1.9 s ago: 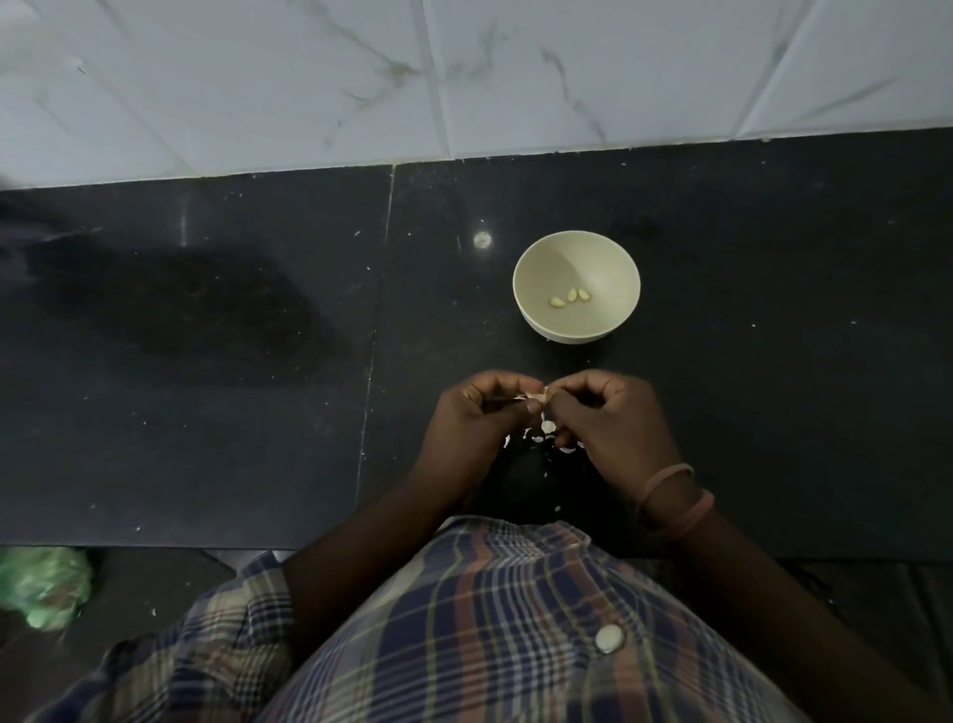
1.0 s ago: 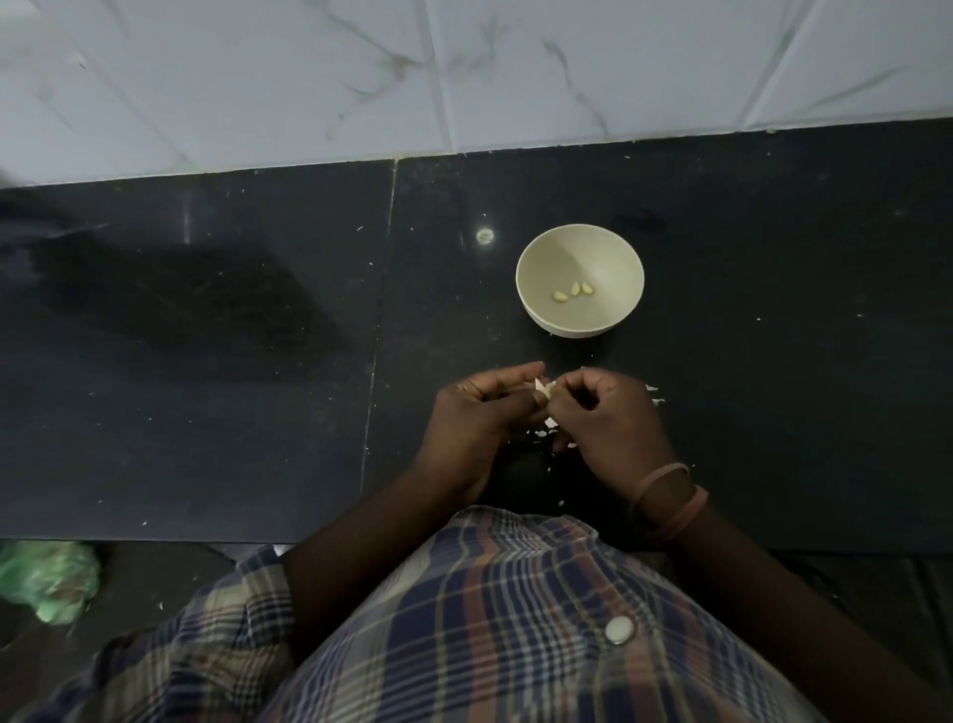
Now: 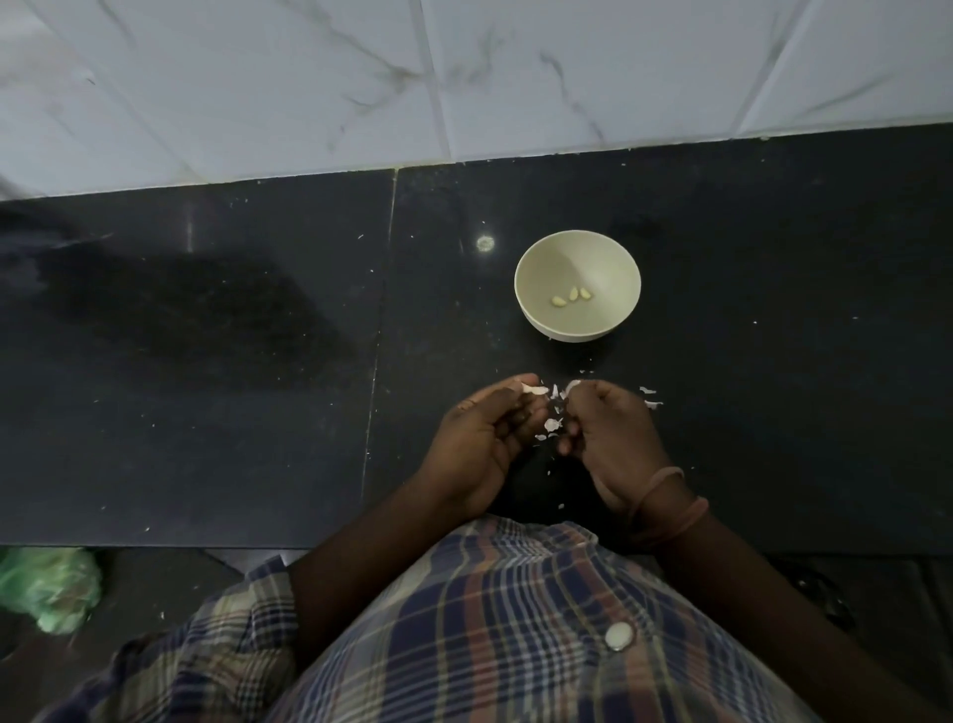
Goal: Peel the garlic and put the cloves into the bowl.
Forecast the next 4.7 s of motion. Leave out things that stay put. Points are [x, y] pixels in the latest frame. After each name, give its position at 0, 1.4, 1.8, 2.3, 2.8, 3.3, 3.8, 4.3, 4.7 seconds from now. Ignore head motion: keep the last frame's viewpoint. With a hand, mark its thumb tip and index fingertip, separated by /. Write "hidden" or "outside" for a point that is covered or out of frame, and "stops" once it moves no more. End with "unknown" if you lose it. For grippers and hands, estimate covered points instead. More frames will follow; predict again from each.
left hand: [516, 392]/[537, 385] [516, 392]/[520, 385] [519, 397]/[523, 391] [526, 395]/[538, 394] [528, 395]/[539, 394] [534, 395]/[544, 384] [536, 400]/[537, 380] [524, 394]/[530, 379] [516, 397]/[519, 383]
right hand: [568, 391]/[561, 409] [555, 398]/[563, 393] [548, 398]/[539, 394] [547, 403]/[540, 401] [553, 404]/[543, 402] [561, 395]/[550, 397] [554, 390]/[546, 392] [578, 394]/[561, 379] [551, 395]/[556, 381]

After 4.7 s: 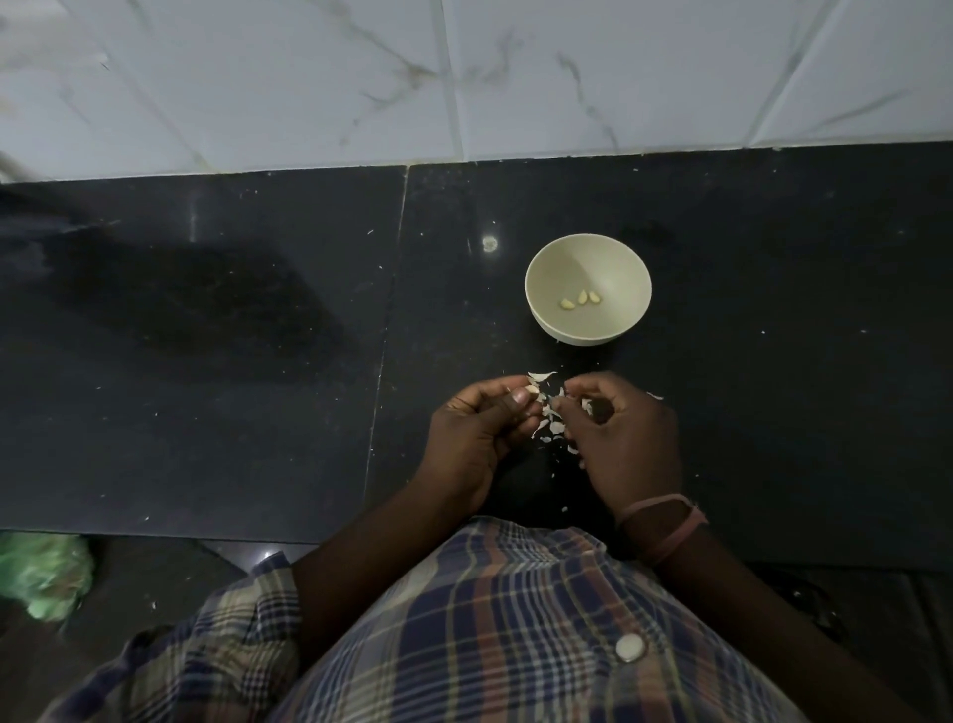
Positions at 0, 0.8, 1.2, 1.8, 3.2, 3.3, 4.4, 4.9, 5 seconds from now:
small garlic clove: [533, 389] [542, 394] [544, 392] [533, 389] [554, 389] [553, 388] [529, 380] [537, 382] [539, 384]
left hand: [525, 399]/[528, 385] [532, 400]/[538, 397] [539, 404]/[538, 397] [532, 408]/[533, 386] [546, 401]/[550, 386] [546, 397]/[552, 384] [526, 386]/[533, 377] [533, 389]/[539, 380] [531, 392]/[539, 380]
right hand: [560, 398]/[566, 384] [548, 400]/[549, 395] [551, 401]/[553, 397] [553, 402]/[548, 391] [557, 392]/[553, 398] [559, 390]/[552, 395] [555, 396]/[551, 394] [548, 379]/[544, 378] [548, 381]/[544, 383]

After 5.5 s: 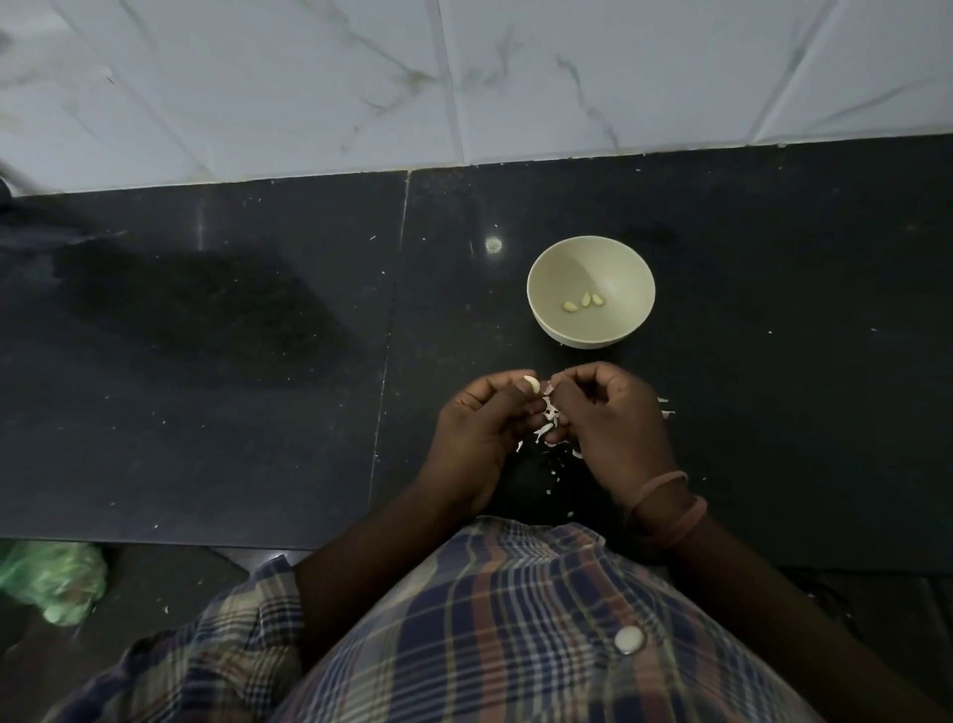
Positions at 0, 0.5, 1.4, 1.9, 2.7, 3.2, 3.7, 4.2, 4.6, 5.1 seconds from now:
left hand: [526, 387]/[536, 380] [521, 388]/[531, 378] [518, 393]/[528, 383] [525, 400]/[536, 384] [532, 394]/[537, 374] [534, 384]/[531, 364] stops
right hand: [559, 380]/[555, 389] [585, 413]/[560, 404] [549, 399]/[541, 389] [540, 395]/[535, 388] [548, 391]/[547, 384] [565, 364]/[565, 366] [551, 377]/[558, 372] [587, 394]/[563, 370] [567, 377]/[555, 367] [552, 391]/[547, 377]

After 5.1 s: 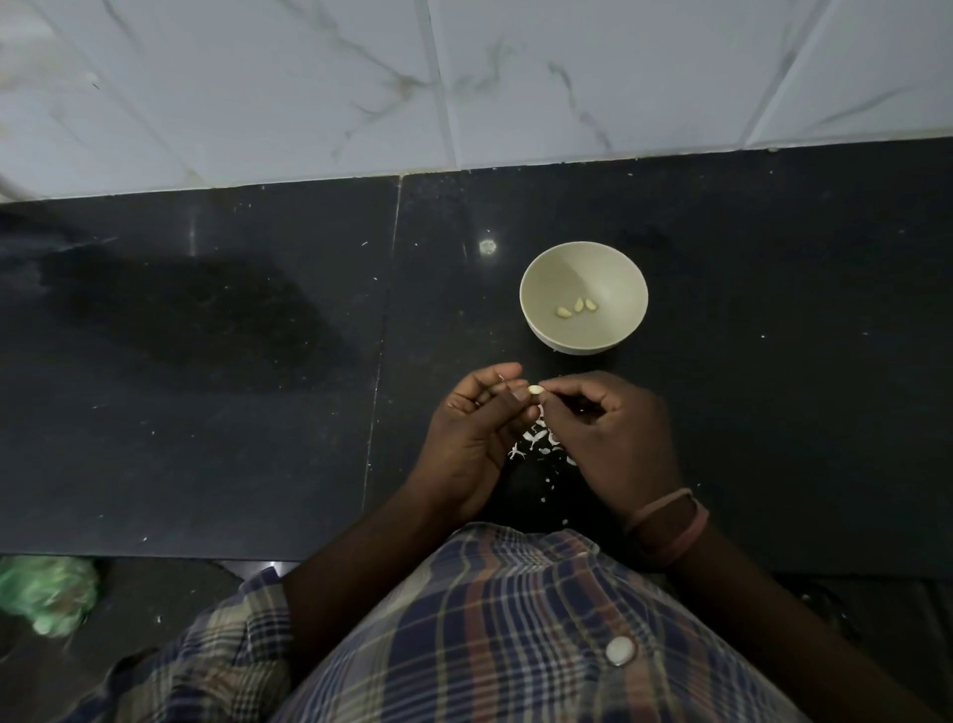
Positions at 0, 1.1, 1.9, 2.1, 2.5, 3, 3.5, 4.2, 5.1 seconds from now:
right hand: [545, 400]/[540, 386] [539, 404]/[543, 405] [540, 398]/[540, 398] [540, 393]/[543, 401] [544, 394]/[539, 359] [542, 393]/[547, 385] [543, 399]/[549, 395] [560, 397]/[557, 389] [548, 396]/[548, 391]

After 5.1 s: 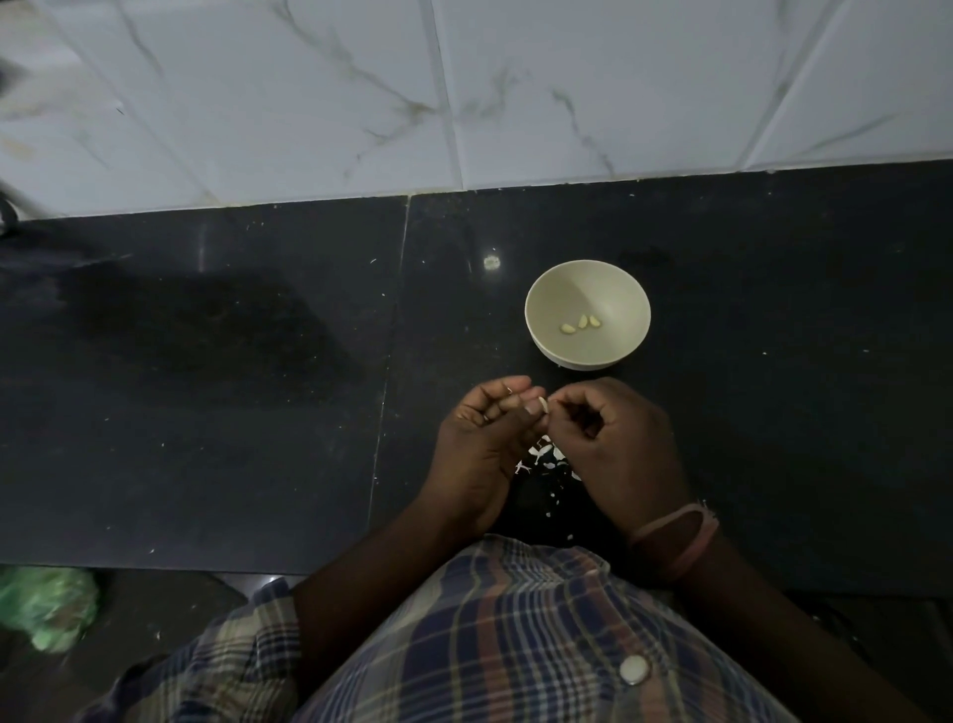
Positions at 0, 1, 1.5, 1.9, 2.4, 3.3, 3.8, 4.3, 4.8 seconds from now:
small garlic clove: [543, 404] [558, 399] [598, 338] [599, 349] [579, 343] stops
small garlic clove: [665, 434] [665, 434] [665, 434] [665, 434] [665, 434] [638, 436] [594, 412] [583, 399] [588, 391]
left hand: [536, 409]/[531, 383] [551, 390]/[546, 378] [561, 371]/[561, 363] [558, 401]/[560, 379] [551, 368]/[582, 387] [568, 427]/[577, 419] [584, 422]/[588, 415] [569, 405]/[579, 387] [579, 399]/[583, 386]
right hand: [553, 411]/[553, 406] [563, 407]/[564, 398] [608, 336]/[605, 348] [616, 350]/[607, 352] [553, 436]/[541, 403] [634, 440]/[635, 447] [588, 422]/[590, 419] [588, 405]/[579, 409] [589, 399]/[581, 401]

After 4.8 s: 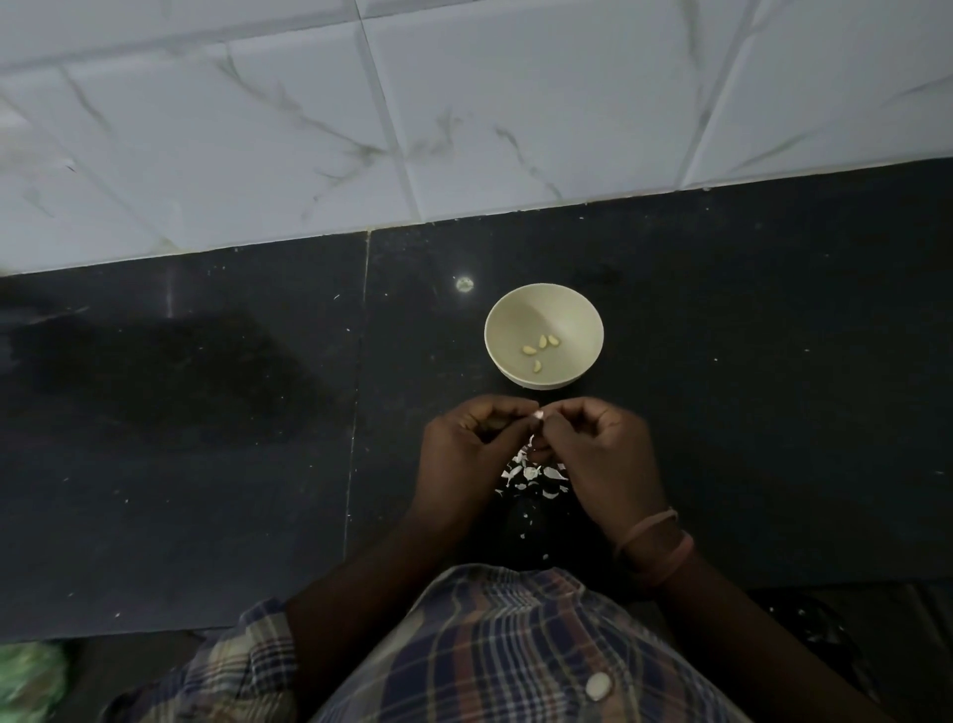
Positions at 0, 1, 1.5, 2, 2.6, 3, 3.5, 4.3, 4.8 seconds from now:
small garlic clove: [539, 414] [542, 407] [546, 410] [531, 398] [537, 399] [535, 396] [534, 406] [524, 413] [506, 400]
left hand: [535, 421]/[538, 409] [534, 417]/[540, 402] [534, 421]/[542, 409] [531, 412]/[516, 374] [525, 403]/[539, 391] [524, 402]/[543, 394] [520, 410]/[541, 405] [514, 419]/[537, 405] [494, 404]/[514, 394]
right hand: [546, 420]/[539, 422] [541, 409]/[536, 428] [542, 417]/[541, 435] [540, 406]/[538, 404] [552, 403]/[543, 394] [543, 402]/[539, 399] [538, 414]/[537, 425] [532, 414]/[528, 417] [538, 407]/[530, 417]

